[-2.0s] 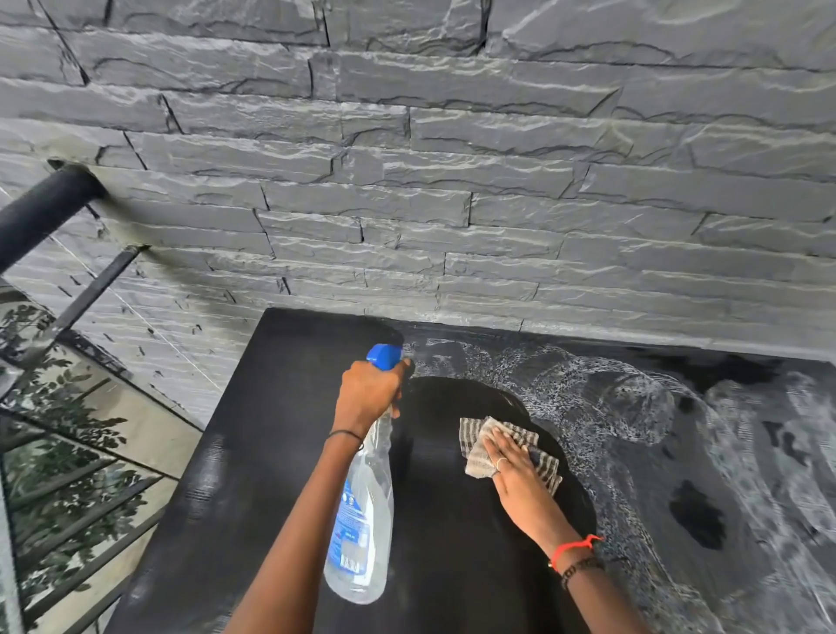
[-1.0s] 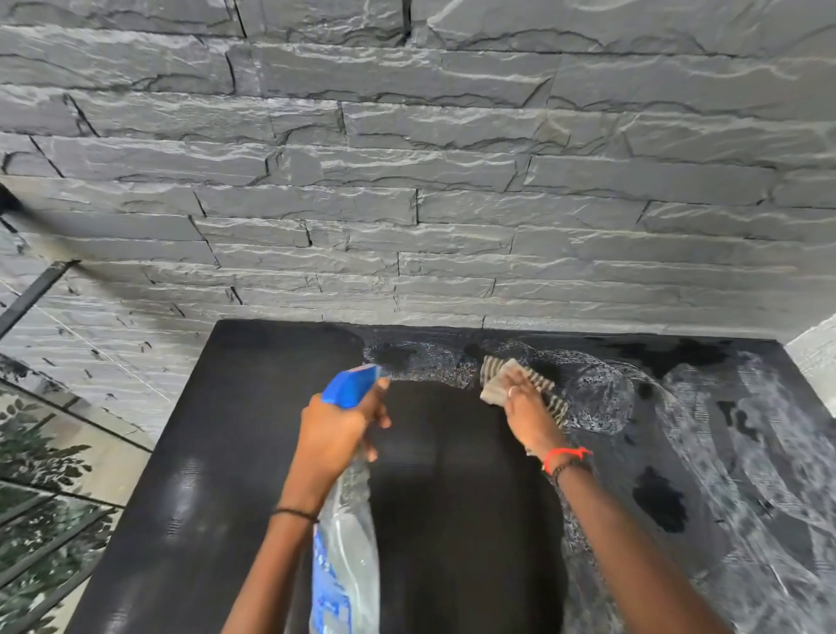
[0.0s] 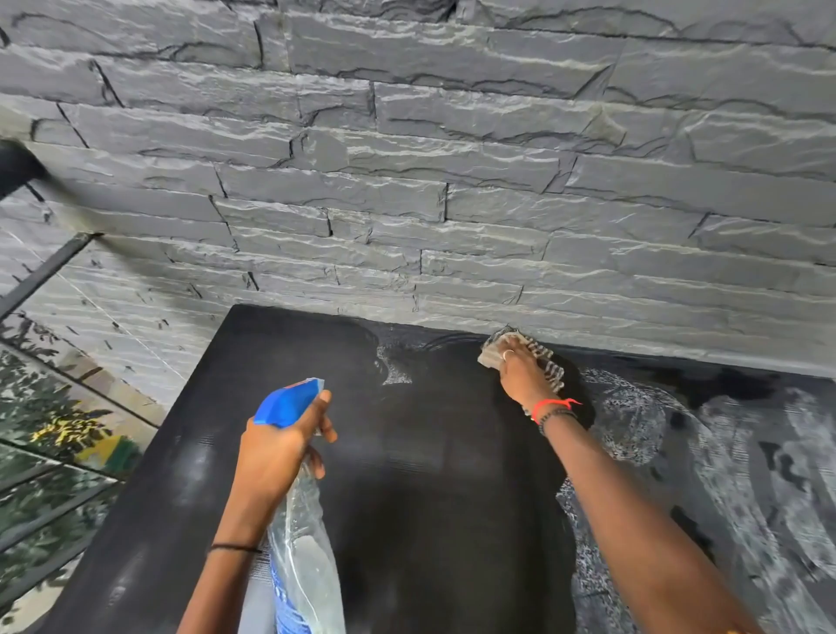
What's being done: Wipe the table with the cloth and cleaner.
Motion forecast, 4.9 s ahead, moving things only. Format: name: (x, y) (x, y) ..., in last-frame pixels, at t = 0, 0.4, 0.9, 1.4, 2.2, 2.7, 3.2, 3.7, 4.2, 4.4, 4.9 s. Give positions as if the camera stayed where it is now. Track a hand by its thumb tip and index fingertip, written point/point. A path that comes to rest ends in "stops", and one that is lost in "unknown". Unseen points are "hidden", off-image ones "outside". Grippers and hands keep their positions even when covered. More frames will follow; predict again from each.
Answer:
clear spray bottle with blue nozzle: (300, 523) (289, 523) (258, 521) (244, 507) (210, 521) (229, 555) (227, 630) outside outside outside outside
checkered cloth: (520, 358) (457, 388) (439, 349) (440, 385) (482, 354) (397, 408) (480, 418) (484, 592) outside outside outside
left hand: (327, 390)/(325, 422) (312, 385)/(311, 421) (284, 385)/(287, 398) (269, 372)/(271, 394) (239, 388)/(240, 409) (268, 404)/(269, 428) (284, 458)/(281, 491) (294, 496)/(293, 530) (337, 587)/outside outside outside
right hand: (510, 363)/(506, 341) (450, 399)/(435, 368) (435, 357)/(422, 329) (434, 395)/(420, 368) (471, 364)/(466, 351) (390, 416)/(381, 397) (475, 422)/(461, 390) (484, 627)/(456, 577) outside outside outside

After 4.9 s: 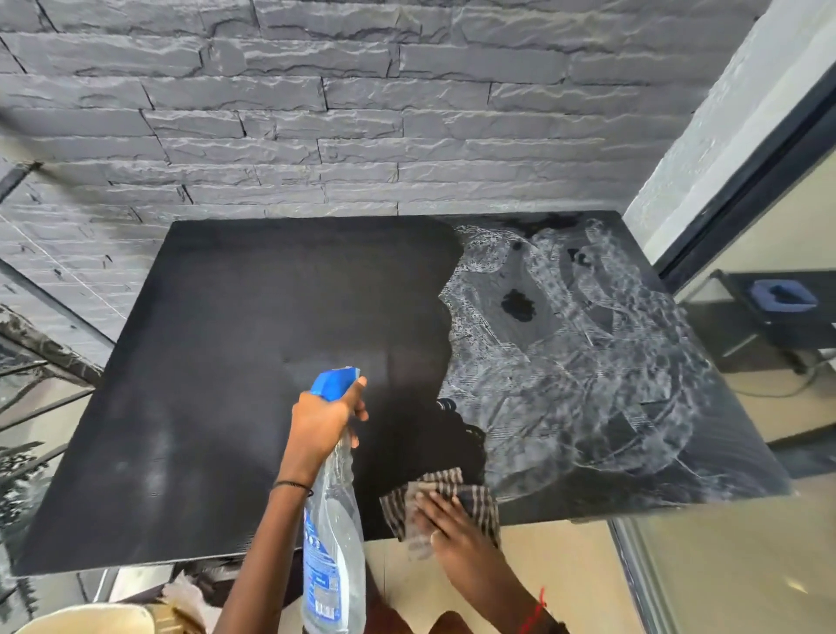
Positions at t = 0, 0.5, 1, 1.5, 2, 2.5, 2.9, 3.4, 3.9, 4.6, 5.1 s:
clear spray bottle with blue nozzle: (334, 503) (433, 520) (488, 535) (474, 609) (412, 584) (401, 532) (405, 494) (399, 435) (389, 402) (428, 389) (472, 380)
checkered cloth: (439, 510) (544, 516) (546, 518) (551, 518) (535, 445) (585, 467) (497, 431) (543, 394) (533, 428) (530, 418) (534, 418)
left hand: (364, 378)/(360, 408) (474, 407)/(465, 435) (563, 434)/(540, 453) (530, 505)/(515, 528) (451, 460)/(447, 488) (431, 413)/(427, 443) (434, 382)/(431, 409) (426, 333)/(423, 360) (415, 305)/(411, 331) (465, 301)/(458, 323) (514, 296)/(504, 322)
right hand: (430, 525)/(412, 502) (536, 547)/(514, 498) (537, 543)/(514, 504) (540, 545)/(518, 508) (520, 456)/(512, 424) (595, 498)/(561, 465) (495, 459)/(473, 432) (536, 410)/(519, 378) (536, 452)/(509, 434) (532, 453)/(503, 421) (529, 458)/(503, 412)

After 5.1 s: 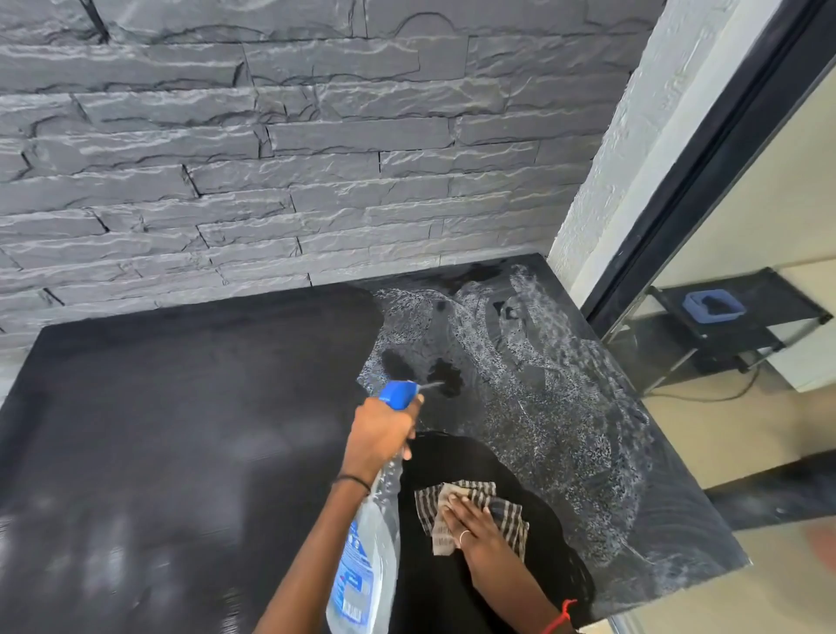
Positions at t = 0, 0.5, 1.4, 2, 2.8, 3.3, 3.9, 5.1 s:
clear spray bottle with blue nozzle: (378, 512) (419, 543) (326, 495) (306, 506) (283, 480) (310, 424) (384, 365) (333, 369)
checkered cloth: (470, 516) (490, 509) (444, 461) (381, 410) (371, 383) (476, 371) (473, 357) (466, 290)
left hand: (421, 396)/(411, 429) (474, 433)/(467, 456) (338, 382)/(340, 404) (300, 391)/(306, 416) (279, 373)/(287, 397) (322, 327)/(324, 350) (407, 278)/(402, 303) (351, 299)/(354, 305)
right hand: (468, 569)/(436, 512) (473, 551)/(450, 513) (455, 498)/(418, 470) (388, 430)/(359, 414) (375, 395)/(355, 387) (482, 393)/(460, 369) (469, 367)/(457, 341) (457, 302)/(449, 295)

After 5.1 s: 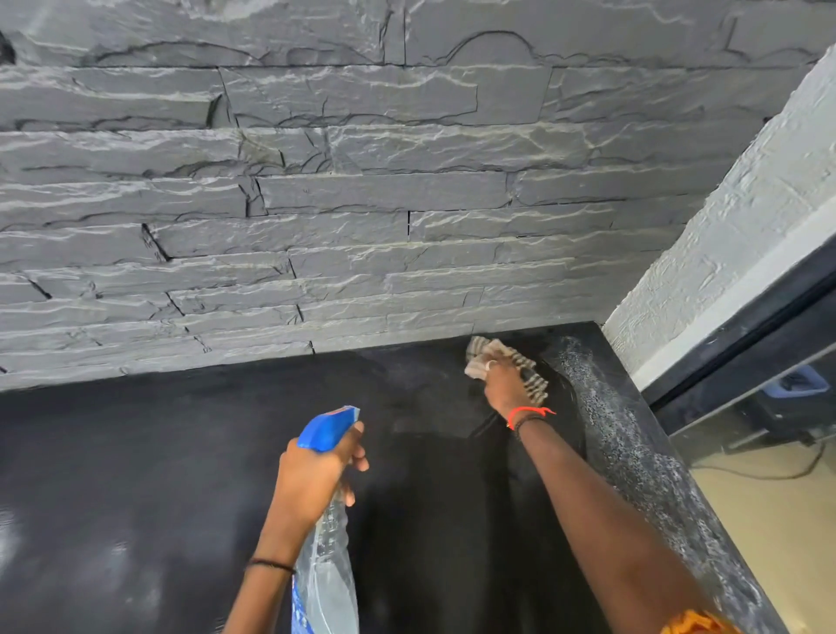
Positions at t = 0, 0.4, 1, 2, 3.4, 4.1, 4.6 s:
clear spray bottle with blue nozzle: (325, 543) (325, 519) (295, 517) (251, 513) (493, 467) (570, 560) (555, 627)
checkered cloth: (504, 367) (468, 450) (392, 419) (425, 366) (551, 487) (602, 509) (579, 492)
left hand: (358, 424)/(362, 432) (345, 403)/(348, 421) (313, 396)/(315, 417) (272, 398)/(273, 416) (543, 355)/(536, 378) (643, 441)/(630, 470) (609, 503)/(611, 529)
right hand: (492, 383)/(482, 370) (475, 476)/(444, 439) (396, 432)/(368, 406) (419, 371)/(405, 351) (548, 544)/(516, 500) (561, 490)/(554, 462) (560, 495)/(542, 458)

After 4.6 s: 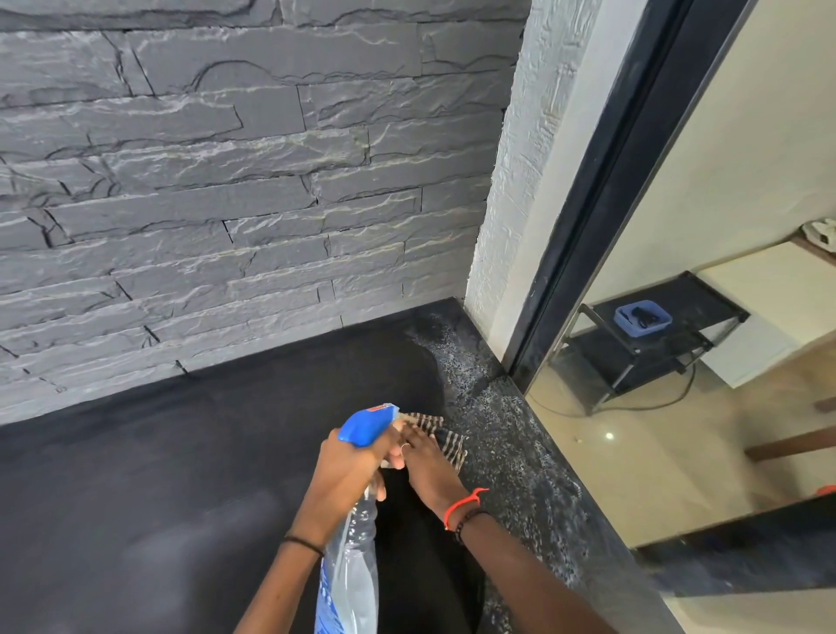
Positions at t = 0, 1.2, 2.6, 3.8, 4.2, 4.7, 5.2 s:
clear spray bottle with blue nozzle: (351, 539) (318, 471) (301, 454) (299, 535) (314, 574) outside outside
checkered cloth: (428, 441) (481, 350) (451, 312) (398, 430) (491, 416) (484, 400) (485, 400)
left hand: (398, 431)/(401, 451) (325, 369)/(329, 381) (311, 372)/(313, 383) (306, 417)/(311, 426) (331, 441)/(335, 445) (465, 557)/(470, 559) outside
right hand: (412, 446)/(397, 419) (473, 355)/(466, 348) (445, 326)/(433, 312) (405, 450)/(376, 435) (515, 435)/(489, 426) (497, 411)/(468, 396) (497, 410)/(468, 396)

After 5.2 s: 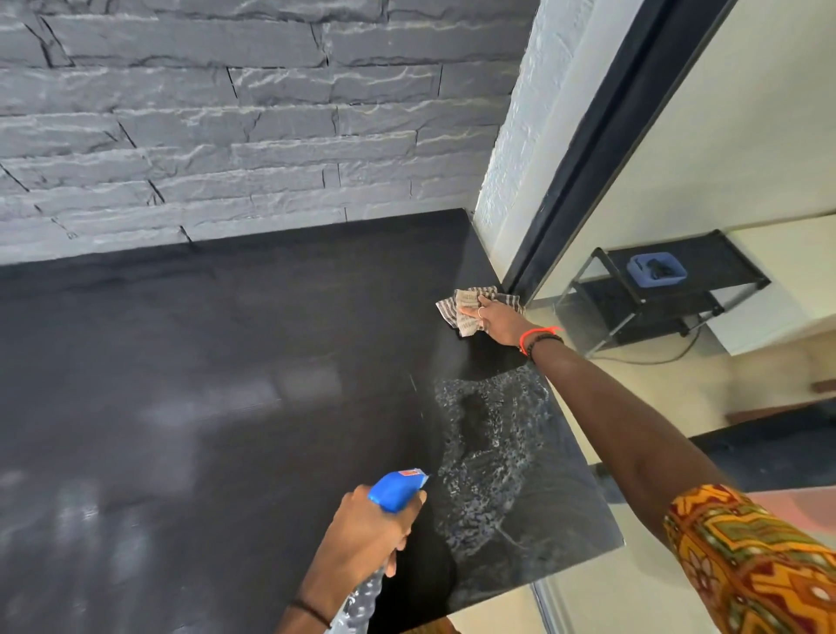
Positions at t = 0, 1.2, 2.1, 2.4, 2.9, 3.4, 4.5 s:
clear spray bottle with blue nozzle: (366, 575) outside outside outside outside outside (445, 541)
checkered cloth: (475, 310) (467, 430) (455, 480) (445, 567) (574, 582) (576, 569) (538, 529)
left hand: (420, 493)/(406, 522) (356, 517)/(356, 534) (331, 531)/(331, 536) (369, 545)/(367, 566) (517, 525)/(504, 543) (590, 523)/(573, 556) (511, 425)/(501, 450)
right hand: (486, 320)/(460, 304) (491, 453)/(448, 423) (469, 519)/(435, 492) (447, 618)/(419, 609) (561, 580)/(545, 519) (555, 594)/(545, 588) (529, 599)/(518, 554)

